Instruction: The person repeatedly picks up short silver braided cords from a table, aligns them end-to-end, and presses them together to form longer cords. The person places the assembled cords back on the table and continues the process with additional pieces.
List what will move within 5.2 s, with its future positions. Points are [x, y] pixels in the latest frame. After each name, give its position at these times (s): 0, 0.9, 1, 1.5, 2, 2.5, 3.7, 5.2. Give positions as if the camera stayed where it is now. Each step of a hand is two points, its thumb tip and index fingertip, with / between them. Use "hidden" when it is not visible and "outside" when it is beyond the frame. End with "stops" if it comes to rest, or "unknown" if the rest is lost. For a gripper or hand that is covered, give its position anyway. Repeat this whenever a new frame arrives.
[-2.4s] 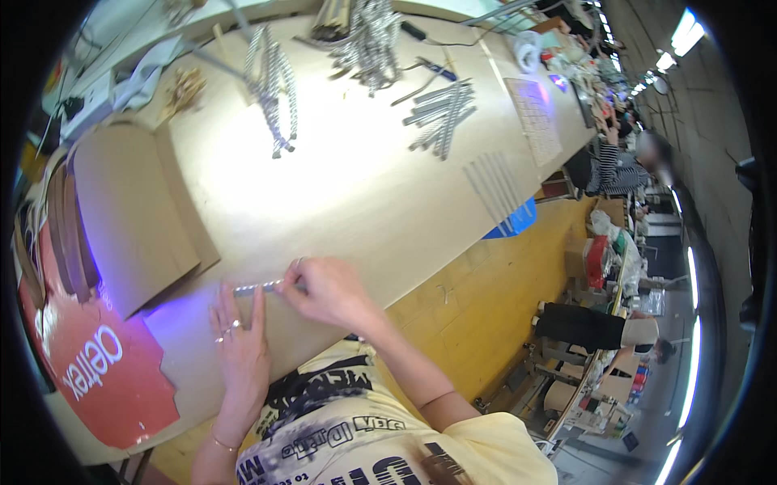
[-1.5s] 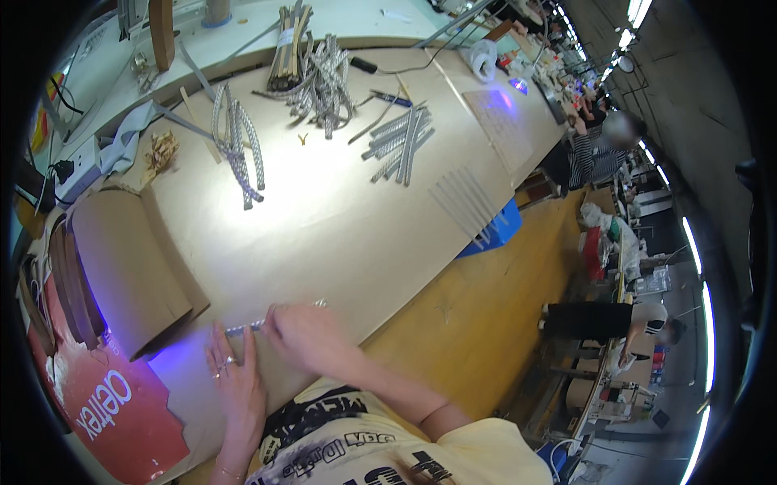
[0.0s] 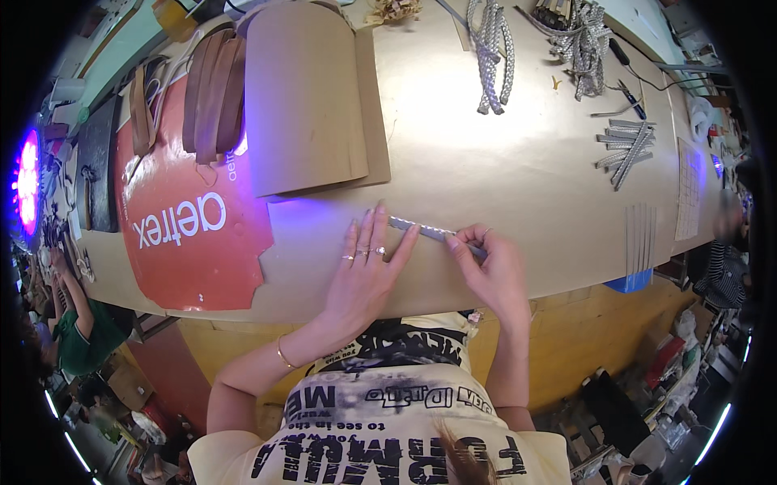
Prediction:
left hand: [383, 262]/[409, 225] [387, 261]/[426, 228] [385, 261]/[431, 228] [396, 267]/[432, 228] [403, 269]/[445, 234] [425, 274]/[460, 242] [446, 282]/[441, 230] [446, 289]/[431, 221]
right hand: [453, 239]/[459, 245] [452, 235]/[459, 243] [454, 237]/[463, 244] [474, 242]/[479, 250] [472, 240]/[477, 249] [472, 237]/[476, 243] [466, 233]/[489, 248] [459, 228]/[466, 238]

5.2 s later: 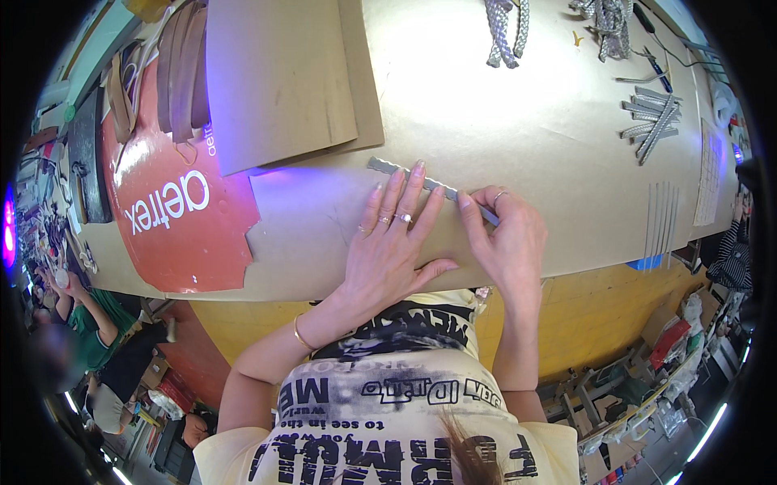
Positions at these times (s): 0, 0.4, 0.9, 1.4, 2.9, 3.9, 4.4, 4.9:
silver braided cord with gray backing strip: [444, 190] [450, 193] [448, 191] [446, 186] [430, 157] [461, 155] [484, 137] [518, 100]
left hand: [451, 264]/[435, 187] [454, 265]/[448, 193] [459, 265]/[454, 193] [463, 260]/[467, 198] [448, 204]/[439, 152] [434, 247]/[441, 194] [369, 245]/[380, 201] [306, 189]/[286, 156]
right hand: [466, 197]/[475, 208] [491, 208]/[496, 221] [490, 209]/[497, 216] [493, 210]/[499, 222] [467, 171]/[475, 169] [502, 171]/[505, 168] [526, 171]/[525, 184] [553, 135]/[550, 140]

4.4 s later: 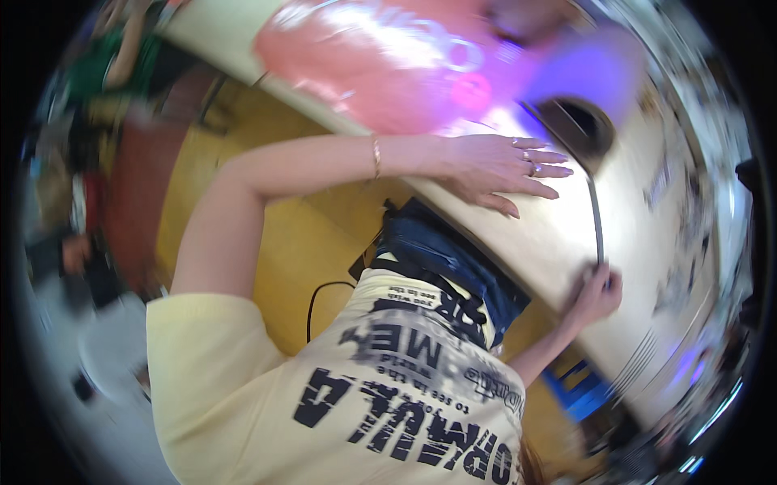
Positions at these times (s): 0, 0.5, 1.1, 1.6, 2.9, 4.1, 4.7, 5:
silver braided cord with gray backing strip: [597, 223] [634, 222] [637, 228] [645, 232] [576, 219] [567, 227] stops
left hand: [514, 216]/[556, 197] [518, 141]/[524, 111] [518, 141]/[509, 131] [518, 147]/[517, 133] [333, 229]/[334, 224] [546, 246]/[578, 217] [547, 252]/[581, 241] [544, 250]/[581, 252]
right hand: [606, 261]/[596, 269] [628, 255]/[620, 258] [632, 261]/[624, 264] [637, 263]/[633, 261] [601, 259]/[595, 261] [587, 268]/[583, 275] [583, 271]/[584, 282] [582, 271]/[585, 281]

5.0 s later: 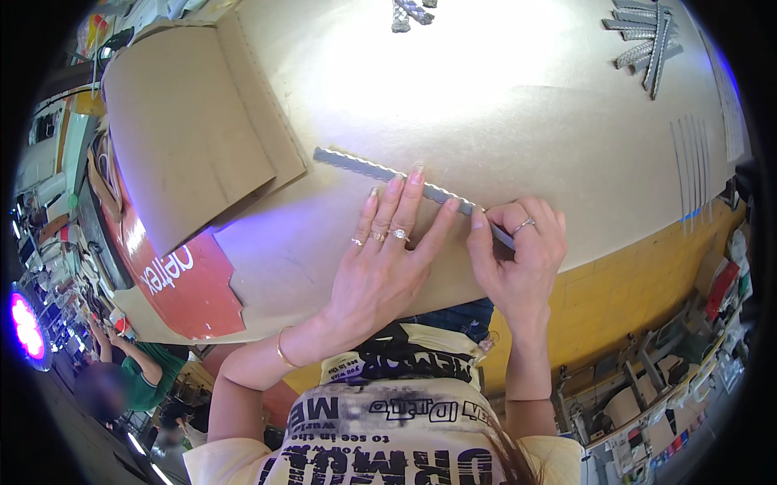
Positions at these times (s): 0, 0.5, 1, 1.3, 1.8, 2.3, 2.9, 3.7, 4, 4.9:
silver braided cord with gray backing strip: [419, 188] [423, 189] [424, 189] [424, 190] [423, 189] [409, 186] [400, 172] [661, 57] [659, 32] [659, 32]
left hand: [412, 247]/[449, 198] [407, 243]/[458, 201] [414, 239]/[475, 208] [410, 242]/[474, 210] [414, 247]/[470, 209] [447, 256]/[481, 212] [405, 218]/[388, 158] [388, 258]/[378, 219] [392, 251]/[397, 216] outside
right hand: [476, 215]/[489, 224] [497, 231]/[507, 238] [504, 234]/[514, 242] [506, 238]/[516, 243] [506, 236]/[515, 240] [479, 250]/[495, 214] [455, 223]/[475, 196] [648, 78]/[660, 85] [666, 151]/[676, 149] [669, 144]/[668, 155]

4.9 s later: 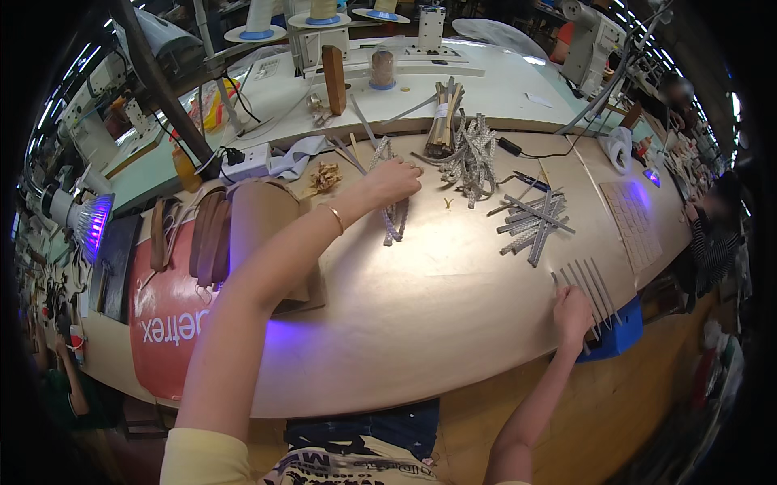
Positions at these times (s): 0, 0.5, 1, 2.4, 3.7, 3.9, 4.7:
silver braided cord: [402, 204] [395, 329] [401, 331] [377, 354] [399, 345] [399, 345] [385, 343]
thin gray strip: [567, 306] [512, 367] [457, 366] hidden [419, 389] [424, 383] [385, 341]
left hand: [407, 187]/[408, 187] [385, 351]/[399, 332] [384, 326]/[392, 311] [350, 386]/[354, 330] [364, 382]/[368, 374] [356, 374]/[359, 374] [343, 364]/[345, 342]
right hand: [561, 289]/[565, 298] [513, 358]/[511, 366] [459, 363]/[458, 370] [422, 422]/[428, 420] [392, 388]/[397, 385] [380, 378]/[387, 371] [370, 336]/[377, 344]

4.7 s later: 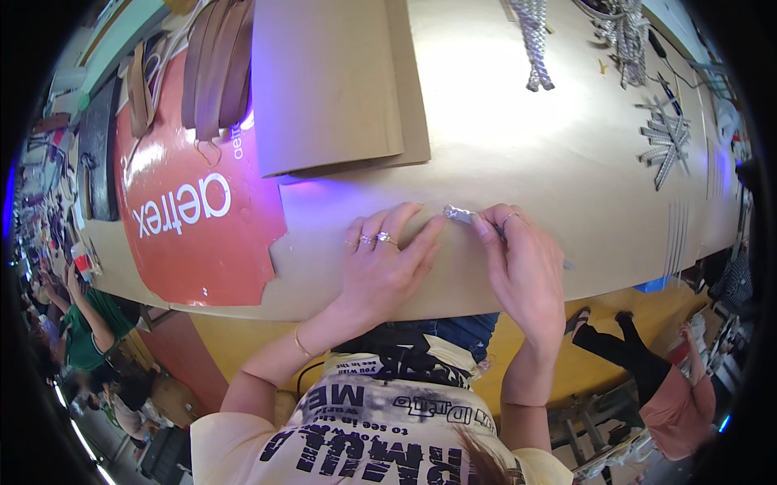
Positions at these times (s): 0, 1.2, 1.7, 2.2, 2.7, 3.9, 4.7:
left hand: [426, 246]/[439, 218] [432, 250]/[447, 216] [424, 251]/[441, 215] [421, 250]/[439, 215] [439, 273]/[461, 234] [436, 258]/[457, 220] [441, 255]/[462, 217]
right hand: [485, 221]/[487, 230] [474, 217]/[480, 225] [484, 230]/[493, 239] [487, 228]/[494, 237] [487, 225]/[490, 235] [502, 236]/[510, 238] [502, 234]/[506, 242]

